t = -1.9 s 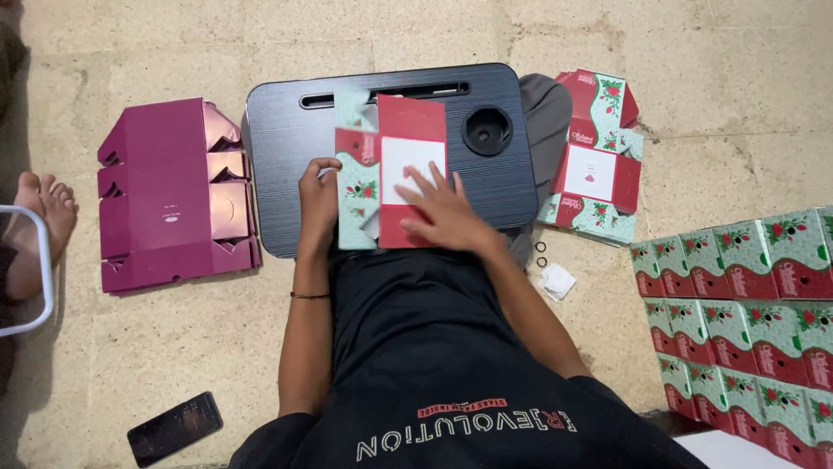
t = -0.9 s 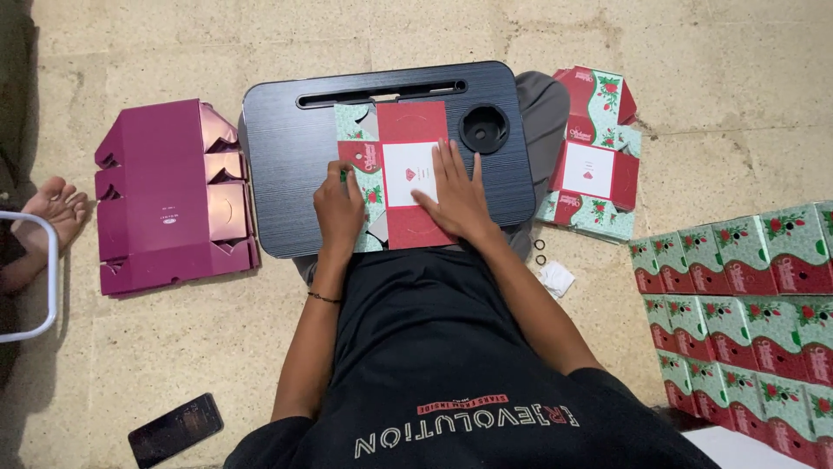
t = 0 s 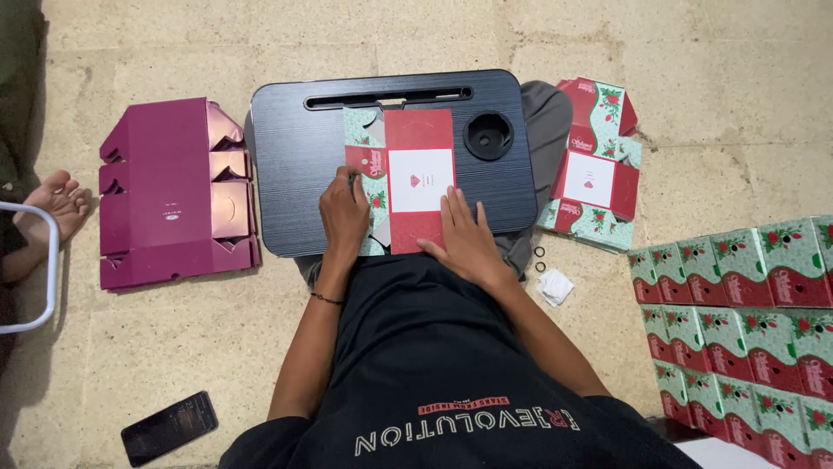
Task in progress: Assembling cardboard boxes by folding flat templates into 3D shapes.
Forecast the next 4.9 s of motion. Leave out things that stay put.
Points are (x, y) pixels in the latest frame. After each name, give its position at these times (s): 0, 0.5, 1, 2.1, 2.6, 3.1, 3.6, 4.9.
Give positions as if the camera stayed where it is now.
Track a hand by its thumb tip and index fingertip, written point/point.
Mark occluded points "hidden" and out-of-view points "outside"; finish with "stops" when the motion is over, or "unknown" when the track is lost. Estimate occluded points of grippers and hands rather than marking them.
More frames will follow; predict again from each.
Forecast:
red and mint floral cardboard box template: (401, 181) (398, 179) (397, 181) (443, 128) (450, 121) (457, 125) stops
left hand: (356, 182)/(360, 175) (353, 181)/(355, 176) (353, 195)/(343, 203) (376, 216)/(367, 193) (396, 219)/(387, 199) (394, 216)/(392, 194) (395, 217)/(399, 197) (399, 217)/(400, 196)
right hand: (416, 240)/(441, 197) (419, 237)/(444, 201) (425, 201)/(439, 162) (517, 153)/(513, 159) (429, 222)/(430, 214) (405, 244)/(404, 198) (406, 249)/(399, 208) (408, 250)/(399, 210)

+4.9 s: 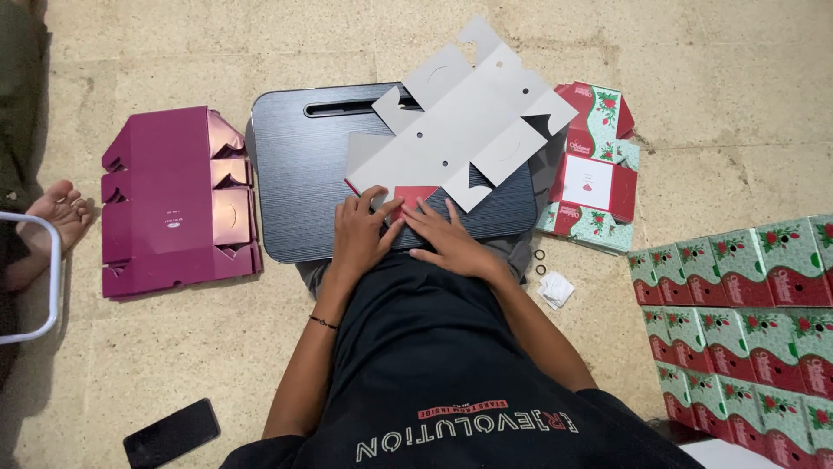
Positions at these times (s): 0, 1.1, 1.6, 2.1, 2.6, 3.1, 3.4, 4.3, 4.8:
red and mint floral cardboard box template: (458, 126) (449, 152) (443, 156) (444, 154) (445, 153) (443, 154) (443, 149) (428, 154) (415, 163)
left hand: (400, 221)/(401, 199) (373, 215)/(380, 217) (407, 225)/(410, 193) (409, 230)/(410, 195) (408, 228)/(410, 195) (408, 227)/(410, 195) (408, 227)/(409, 194) (404, 223)/(406, 196) (384, 208)/(381, 195)
right hand: (409, 253)/(400, 214) (410, 246)/(417, 207) (407, 252)/(416, 209) (408, 253)/(409, 209) (409, 254)/(410, 210) (409, 253)/(409, 210) (413, 255)/(412, 217) (444, 256)/(436, 203) (478, 207)/(497, 212)

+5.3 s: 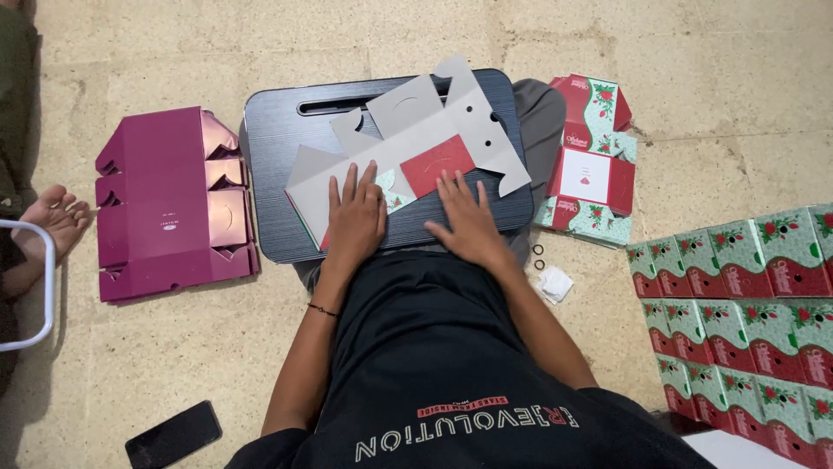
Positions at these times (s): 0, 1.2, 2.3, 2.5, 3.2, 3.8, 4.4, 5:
red and mint floral cardboard box template: (410, 156) (407, 158) (384, 175) stops
left hand: (382, 202)/(379, 193) (384, 202)/(378, 201) (389, 201)/(388, 174) stops
right hand: (428, 218)/(439, 177) (414, 230)/(420, 189) (408, 246)/(400, 220) (448, 245)/(444, 243) (442, 210)/(460, 172) (437, 209)/(467, 172) (431, 224)/(455, 183) (432, 228)/(450, 185)

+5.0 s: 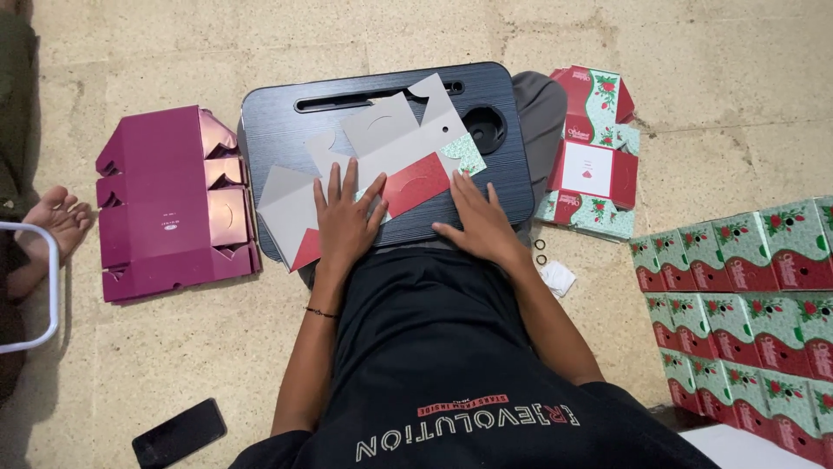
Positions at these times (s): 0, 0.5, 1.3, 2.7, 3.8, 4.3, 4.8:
red and mint floral cardboard box template: (379, 173) (381, 177) (366, 151) (358, 156) (358, 154) (366, 144) (372, 140)
left hand: (386, 200)/(386, 175) (392, 207)/(390, 179) (404, 208)/(381, 171) (411, 225)/(394, 181) (411, 224)/(392, 180) (402, 206)/(391, 174) (412, 213)/(392, 173)
right hand: (432, 224)/(450, 180) (459, 181)/(475, 153) (420, 230)/(419, 232) (424, 251)/(431, 210) (423, 228)/(431, 193) (426, 228)/(429, 196) (416, 241)/(415, 203)

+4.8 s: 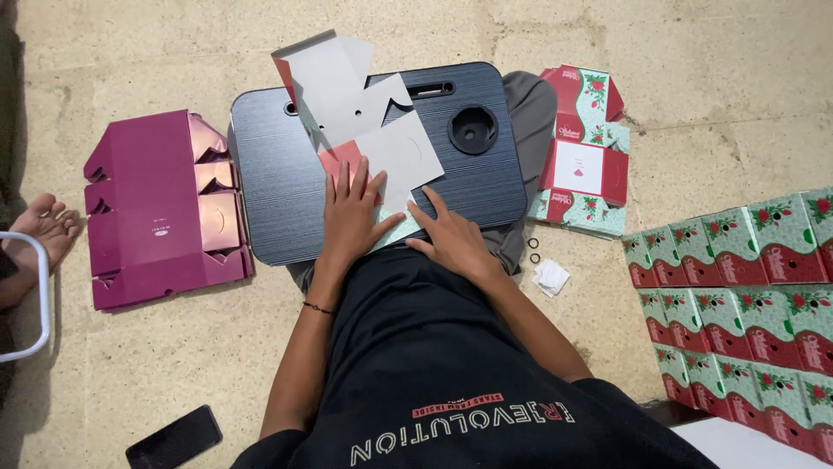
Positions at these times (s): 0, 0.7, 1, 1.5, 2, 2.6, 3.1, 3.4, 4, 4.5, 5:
red and mint floral cardboard box template: (363, 142) (357, 144) (354, 143) (354, 143) (354, 143) (353, 142) (348, 145) (350, 145) (366, 141) (392, 150) (392, 195)
left hand: (405, 214)/(384, 175) (408, 228)/(372, 157) (408, 230)/(388, 178) (404, 230)/(386, 179) (405, 227)/(385, 178) (406, 226)/(383, 177) (405, 227)/(377, 176) (402, 227)/(373, 177) (389, 233)/(379, 170) (357, 205)/(363, 175) (415, 203)/(416, 163)
right hand: (409, 242)/(408, 205) (396, 225)/(392, 202) (387, 195)/(384, 159) (401, 235)/(399, 198) (381, 202)/(386, 161) (378, 193)/(386, 154) (396, 227)/(400, 184) (370, 188)/(380, 149) (380, 166)/(386, 130) (405, 153)/(413, 158) (437, 210)/(451, 212)

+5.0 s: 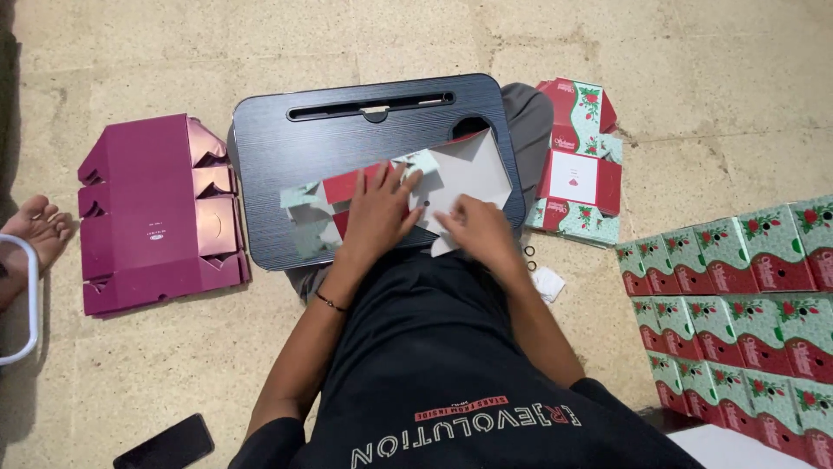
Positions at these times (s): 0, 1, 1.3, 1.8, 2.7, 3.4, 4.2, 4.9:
left hand: (417, 210)/(419, 171) (412, 205)/(395, 197) (418, 207)/(411, 168) (411, 198)/(413, 175) (408, 195)/(411, 171) (419, 214)/(409, 167) stops
right hand: (440, 217)/(453, 220) (412, 242)/(418, 199) (415, 257)/(422, 216) (416, 247)/(407, 205) (421, 217)/(428, 195) (456, 220)/(461, 200) (453, 203)/(460, 183) (454, 192)/(457, 189)

